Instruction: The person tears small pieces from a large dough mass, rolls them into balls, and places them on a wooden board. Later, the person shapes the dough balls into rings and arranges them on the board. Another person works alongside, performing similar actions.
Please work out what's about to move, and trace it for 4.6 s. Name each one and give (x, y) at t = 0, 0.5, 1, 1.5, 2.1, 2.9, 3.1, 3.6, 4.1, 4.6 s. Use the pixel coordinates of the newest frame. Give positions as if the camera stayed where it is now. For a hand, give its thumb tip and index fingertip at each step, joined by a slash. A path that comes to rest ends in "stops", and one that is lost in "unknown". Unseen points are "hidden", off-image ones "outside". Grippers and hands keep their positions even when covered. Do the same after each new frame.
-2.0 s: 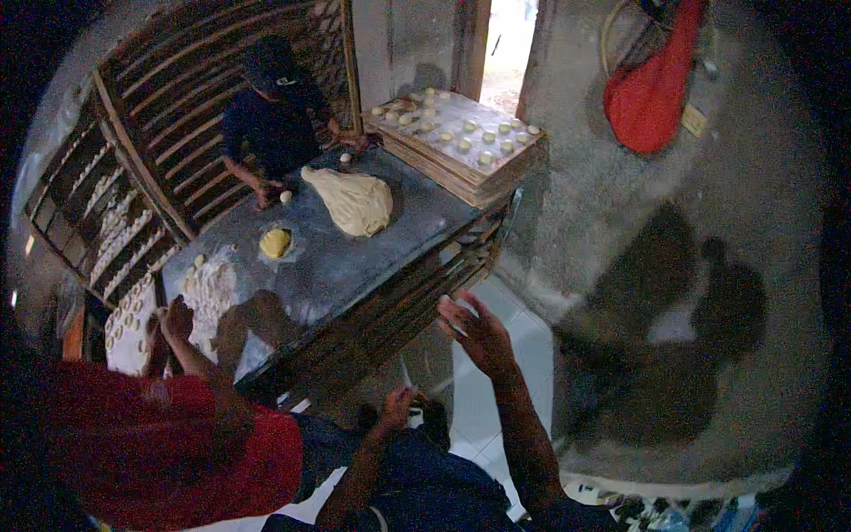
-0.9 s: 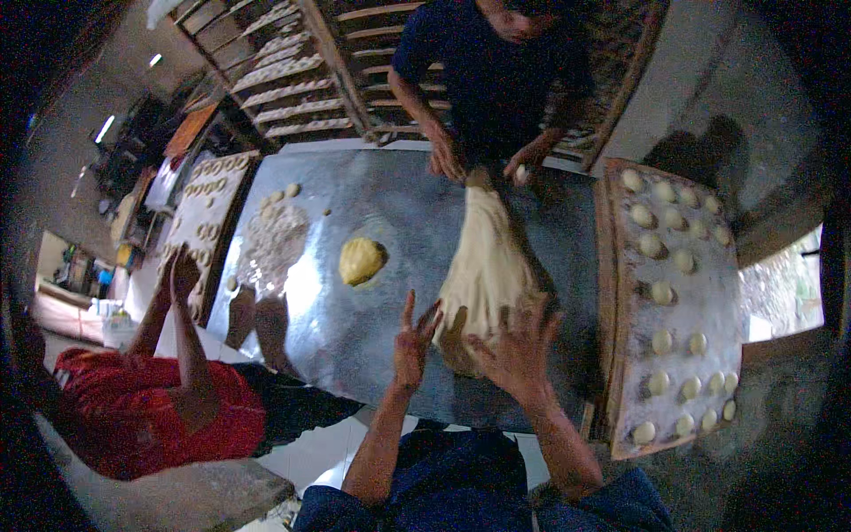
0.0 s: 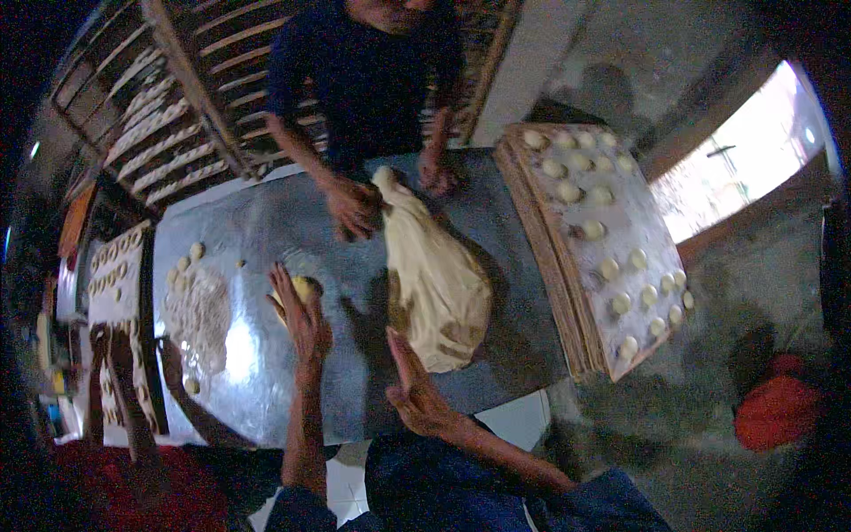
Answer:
large pale dough mass: (436, 279) (436, 279) (436, 279) (436, 279) (422, 278) (408, 289) (424, 289) stops
small dough ball: hidden hidden hidden hidden hidden hidden (444, 421) (418, 408) (397, 396) (380, 386)
small dough ball: hidden hidden hidden hidden hidden hidden (381, 366) (449, 364) (507, 360) (472, 376)
left hand: (314, 294)/(285, 269) (373, 380)/(354, 342) (473, 366)/(454, 307) (395, 342)/(371, 324) (429, 412)/(422, 406) (430, 418)/(422, 418) (439, 417)/(432, 416) (364, 366)/(349, 354) (350, 367)/(338, 358) (379, 378)/(368, 373)
right hand: (387, 392)/(391, 335) (341, 374)/(357, 302) (467, 297)/(446, 276) (450, 318)/(460, 280) (429, 386)/(426, 394) (360, 397)/(368, 390) (391, 389)/(386, 367) (473, 366)/(489, 352) (490, 363)/(501, 348) (472, 368)/(482, 346)

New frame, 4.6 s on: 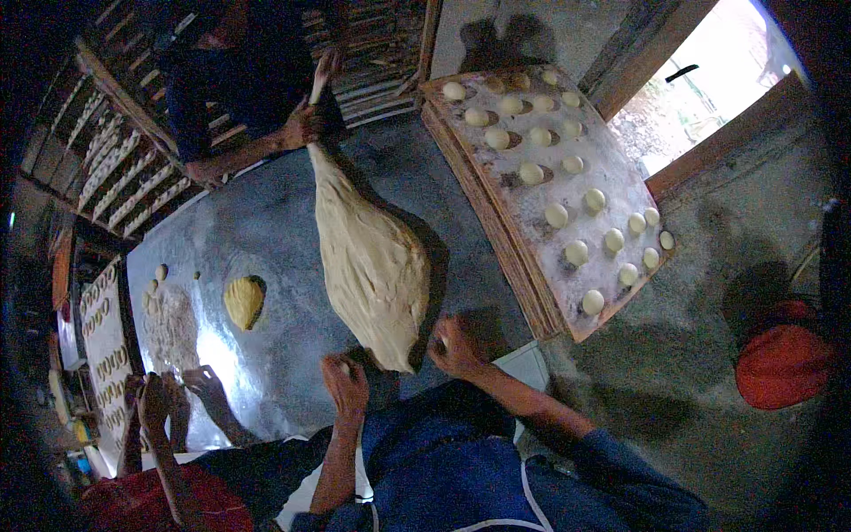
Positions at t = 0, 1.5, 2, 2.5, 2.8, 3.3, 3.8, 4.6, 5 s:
small dough ball: (346, 368) (632, 192) (623, 191) stops
small dough ball: (440, 347) (654, 191) (645, 189) stops
small dough ball: hidden hidden hidden hidden hidden hidden hidden (372, 399) (351, 390)
small dough ball: hidden hidden hidden hidden hidden (353, 380) (425, 373) (466, 359) (474, 326)
left hand: (343, 360)/(332, 356) (615, 211)/(630, 169) (406, 389)/(361, 377) (406, 387)/(409, 378) (421, 335)/(427, 342) (426, 403)/(416, 401) (386, 390)/(390, 366) (377, 397)/(372, 399) (320, 373)/(302, 367)
right hand: (439, 339)/(443, 315) (654, 190)/(685, 177) (538, 358)/(524, 329) (402, 356)/(406, 365) (438, 410)/(435, 395) (349, 392)/(339, 379) (426, 373)/(421, 349) (459, 355)/(455, 349) (458, 319)/(464, 305)

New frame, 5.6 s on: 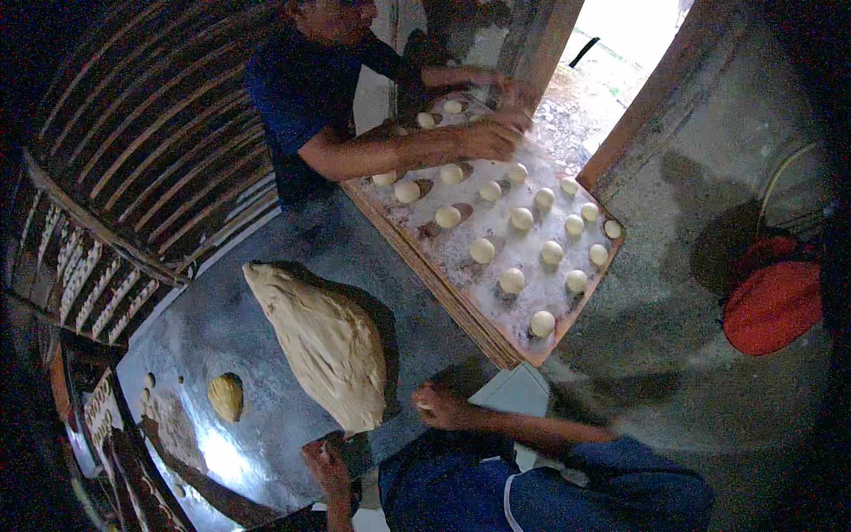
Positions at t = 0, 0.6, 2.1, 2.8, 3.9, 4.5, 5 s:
large pale dough mass: (327, 346) (327, 346) (327, 346) (327, 346) (327, 346) (327, 346) (297, 374)
small dough ball: (323, 455) hidden hidden hidden (300, 460) (304, 464) (309, 461)
small dough ball: (423, 404) hidden hidden hidden hidden (423, 395) (423, 488)
left hand: (317, 442)/(301, 437) (309, 440)/(294, 439) (370, 441)/(371, 437) (300, 437)/(286, 438) (313, 453)/(295, 442) (316, 464)/(293, 448) (319, 468)/(299, 453)
right hand: (419, 398)/(422, 388) (401, 394)/(405, 385) (384, 455)/(379, 449) (378, 370)/(379, 360) (423, 365)/(419, 359) (416, 404)/(411, 388) (412, 491)/(408, 481)

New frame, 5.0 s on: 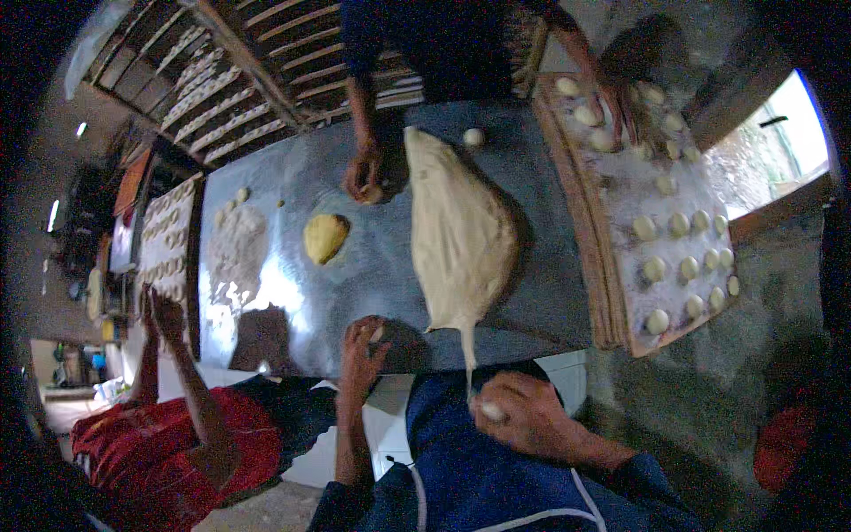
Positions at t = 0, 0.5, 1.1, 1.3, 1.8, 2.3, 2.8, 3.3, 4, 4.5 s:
small dough ball: (376, 334) hidden hidden hidden hidden (345, 342) (440, 324) (663, 281) (651, 267) (651, 267)
small dough ball: (492, 411) hidden hidden hidden hidden hidden (540, 369) (687, 342) (657, 316) (657, 316)
left hand: (380, 346)/(372, 322) (355, 311)/(343, 303) (365, 317)/(350, 306) (368, 319)/(352, 310) (356, 334)/(346, 318) (353, 347)/(353, 331) (445, 348)/(460, 333) (642, 302)/(681, 250) (449, 375)/(447, 370) (464, 349)/(489, 357)
right hand: (479, 409)/(484, 397) (515, 303)/(530, 292) (510, 314)/(520, 310) (496, 311)/(508, 305) (517, 314)/(526, 310) (518, 327)/(524, 318) (535, 385)/(540, 356) (662, 355)/(718, 322) (462, 343)/(464, 308) (473, 351)/(475, 355)

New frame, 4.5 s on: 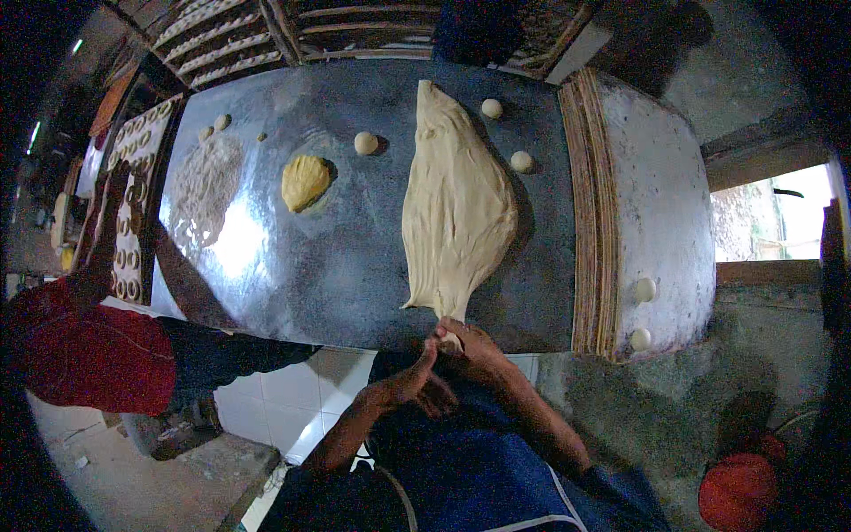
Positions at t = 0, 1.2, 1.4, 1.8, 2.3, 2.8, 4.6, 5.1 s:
small dough ball: hidden hidden hidden hidden (341, 296) (327, 290) (672, 297) (672, 297)
small dough ball: (451, 343) hidden hidden hidden (520, 319) hidden (669, 337) (669, 337)
left hand: (437, 332)/(459, 344) (374, 331)/(373, 326) (353, 265)/(342, 257) (362, 268)/(347, 266) (358, 282)/(345, 275) (339, 279)/(328, 272) (431, 365)/(437, 363) (448, 319)/(448, 325)
right hand: (444, 334)/(443, 338) (490, 328)/(491, 316) (498, 282)/(515, 272) (486, 285)/(507, 272) (504, 307)/(522, 289) (487, 296)/(500, 291) (439, 323)/(438, 328) (413, 401)/(406, 367)

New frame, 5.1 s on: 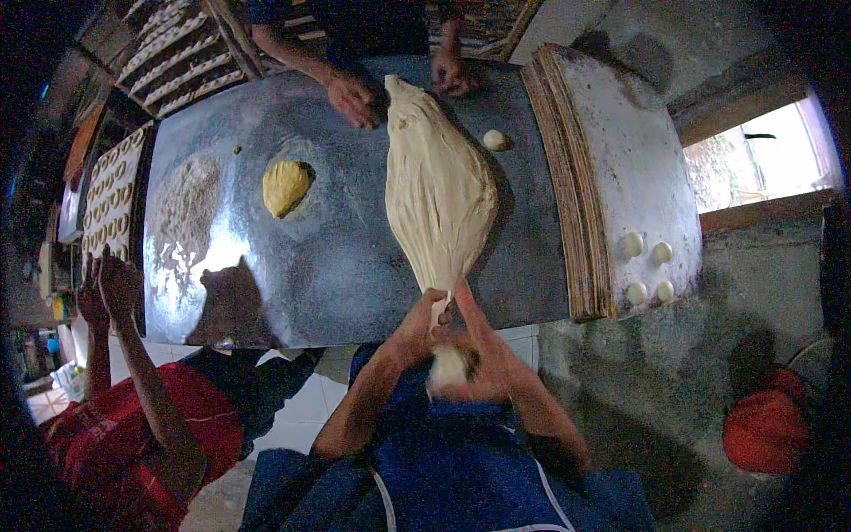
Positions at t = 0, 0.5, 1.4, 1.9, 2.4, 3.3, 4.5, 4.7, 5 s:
small dough ball: hidden (466, 361) (352, 297) (376, 298) (412, 299) hidden (690, 247) stops
small dough ball: (447, 368) (478, 335) (506, 301) (481, 299) (441, 295) hidden (711, 289) (689, 278) (689, 278)
left hand: (445, 303)/(446, 308) (455, 350)/(446, 336) (356, 287)/(341, 281) (346, 280)/(335, 274) (417, 302)/(402, 278) (342, 255)/(330, 250) (676, 252)/(707, 237) (650, 249)/(673, 217) (437, 316)/(423, 294)
right hand: (426, 382)/(414, 348) (422, 290)/(416, 288) (493, 288)/(505, 267) (490, 270)/(503, 258) (439, 296)/(433, 289) (491, 265)/(505, 253) (695, 286)/(728, 293) (665, 295)/(701, 297) (544, 343)/(553, 314)

